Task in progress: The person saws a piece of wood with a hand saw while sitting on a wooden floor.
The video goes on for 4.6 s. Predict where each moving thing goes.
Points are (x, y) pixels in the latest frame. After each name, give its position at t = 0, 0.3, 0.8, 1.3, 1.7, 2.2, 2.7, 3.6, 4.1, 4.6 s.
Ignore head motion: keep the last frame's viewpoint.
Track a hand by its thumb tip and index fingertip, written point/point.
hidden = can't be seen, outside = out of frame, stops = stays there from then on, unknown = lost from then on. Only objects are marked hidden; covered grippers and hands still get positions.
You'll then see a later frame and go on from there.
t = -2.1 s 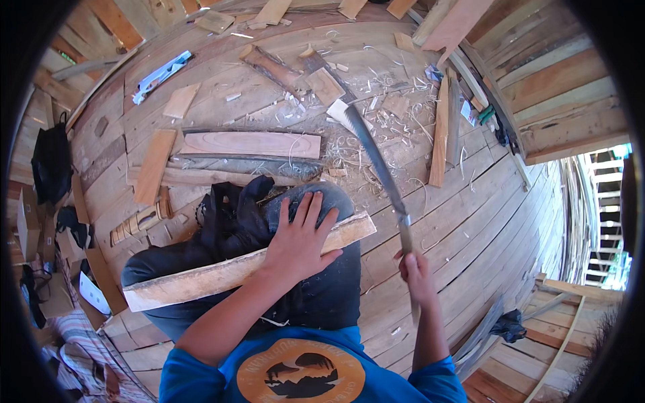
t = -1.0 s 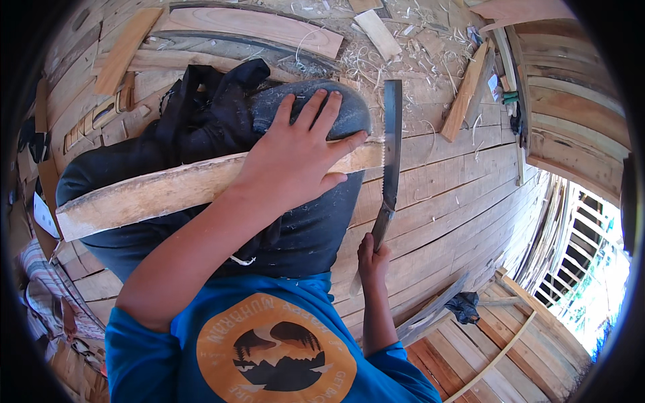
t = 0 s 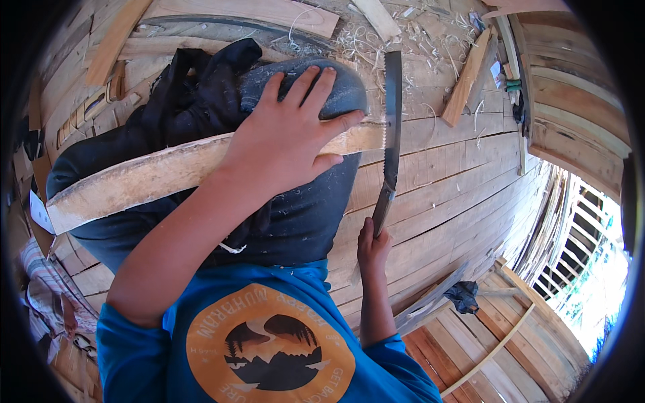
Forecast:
hand saw with wooden handle: (390, 174) (387, 162) (383, 155) (386, 182) (386, 162) (375, 133) (382, 151) (381, 153) (390, 180) (388, 160)
right hand: (365, 219)/(362, 227) (367, 210)/(367, 217) (363, 202)/(365, 211) (367, 225)/(369, 234) (372, 210)/(375, 220) (361, 186)/(364, 196) (366, 199)/(368, 209) (369, 206)/(370, 219) (370, 223)/(373, 233) (372, 208)/(374, 220)

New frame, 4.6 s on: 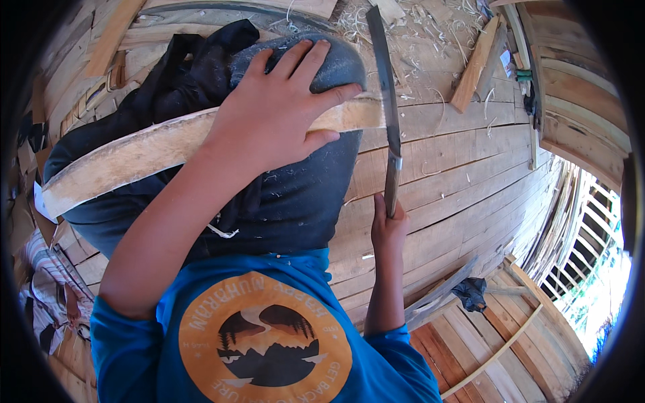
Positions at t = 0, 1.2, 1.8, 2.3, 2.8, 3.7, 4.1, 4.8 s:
hand saw with wooden handle: (394, 144) (400, 175) (393, 183) (398, 186) (402, 181) (399, 122) (395, 158) (397, 119)
right hand: (377, 194)/(379, 208) (378, 216)/(379, 226) (370, 221)/(371, 235) (374, 223)/(374, 233) (377, 219)/(378, 232) (378, 177)/(381, 197) (375, 200)/(376, 216) (376, 175)/(380, 192)

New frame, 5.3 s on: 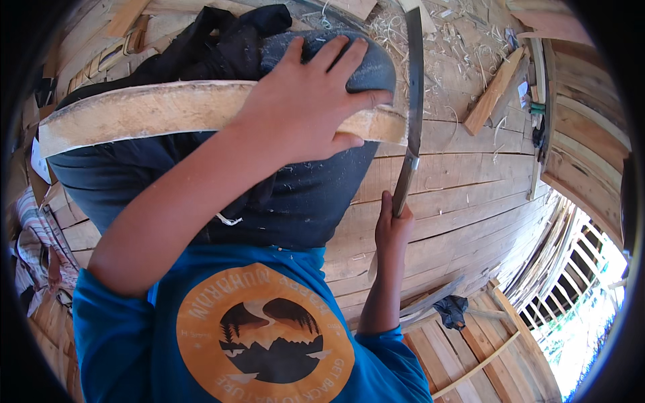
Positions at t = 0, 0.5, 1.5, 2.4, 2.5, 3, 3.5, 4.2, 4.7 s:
hand saw with wooden handle: (413, 144) (408, 157) (409, 168) (406, 168) (403, 164) (405, 156) (409, 145) (397, 172) (395, 168)
long pale wooden plank: (224, 106) (234, 107) (254, 88) (250, 95) (250, 94) (243, 100) (240, 99) (233, 129) (234, 128)
left hand: (353, 130)/(387, 93) (351, 128)/(387, 95) (341, 139)/(384, 97) (334, 143)/(323, 93) (335, 141)/(320, 91) (342, 139)/(320, 90) (339, 140)/(320, 91) (326, 165)/(316, 113) (343, 146)/(388, 93)
right hand: (385, 192)/(384, 208) (381, 201)/(381, 217) (376, 214)/(373, 228) (382, 221)/(382, 233) (376, 215)/(374, 228) (379, 208)/(373, 226) (381, 203)/(375, 225) (374, 219)/(370, 231) (370, 220)/(366, 232)

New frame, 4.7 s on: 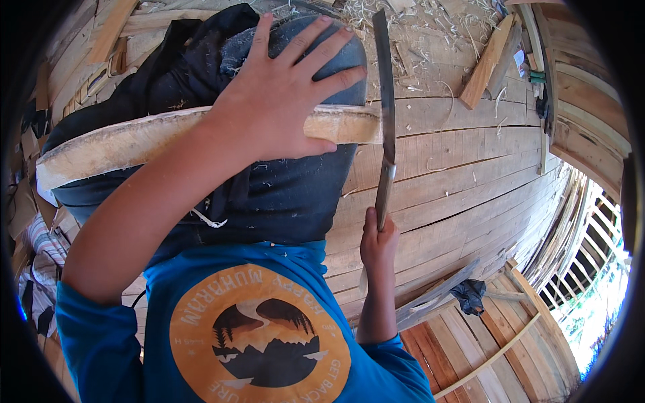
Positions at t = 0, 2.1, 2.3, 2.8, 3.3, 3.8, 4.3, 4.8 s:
hand saw with wooden handle: (389, 151) (391, 148) (394, 146) (397, 136) (400, 120) (406, 181) (400, 186) (397, 191)
right hand: (368, 209)/(366, 221) (374, 209)/(374, 222) (372, 203)/(371, 216) (374, 192)/(371, 207) (381, 182)/(379, 205) (379, 227)/(377, 242) (374, 229)/(372, 244) (372, 233)/(372, 248)

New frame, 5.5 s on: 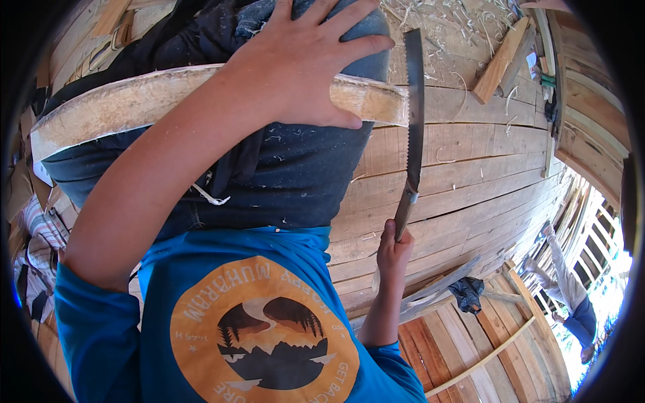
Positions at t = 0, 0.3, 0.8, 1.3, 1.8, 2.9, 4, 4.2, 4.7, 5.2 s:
hand saw with wooden handle: (413, 176) (409, 178) (413, 129) (413, 131) (406, 175) (409, 119) (407, 154) (403, 173) (406, 169) (406, 179)
left hand: (361, 113)/(384, 31) (361, 112)/(385, 32) (360, 113)/(389, 34) (354, 109)/(383, 32) (359, 110)/(385, 30) (357, 104)/(391, 28) (356, 101)/(384, 24) (356, 101)/(381, 28) (358, 110)/(385, 31) (356, 111)/(381, 31)
right hand: (386, 219)/(384, 236) (382, 221)/(380, 237) (386, 188)/(383, 208) (385, 189)/(382, 205) (379, 212)/(375, 225) (380, 177)/(377, 199) (380, 203)/(378, 217) (376, 216)/(374, 228) stops

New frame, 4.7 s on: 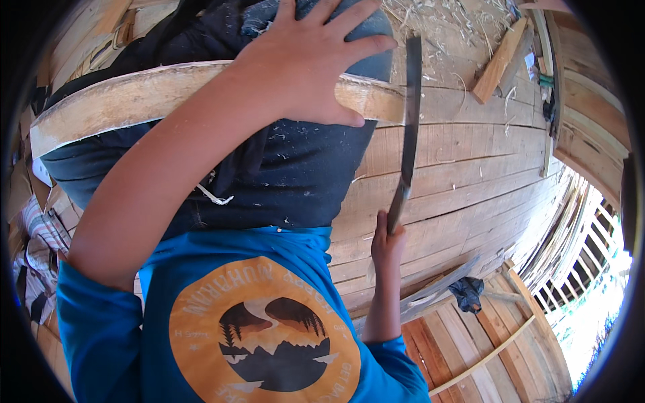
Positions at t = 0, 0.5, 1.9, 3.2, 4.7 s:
hand saw with wooden handle: (407, 171) (407, 181) (418, 121) (415, 137) (427, 120)
long pale wooden plank: (217, 88) (215, 88) (211, 91) (208, 48) (207, 54)
left hand: (364, 112)/(393, 35) (363, 112)/(388, 35) (364, 113)/(397, 35) (317, 78)/(262, 39) (320, 82)/(268, 40)
right hand: (379, 213)/(377, 230) (378, 217)/(376, 234) (390, 176)/(388, 199) (395, 190)/(393, 208) (408, 184)/(405, 211)

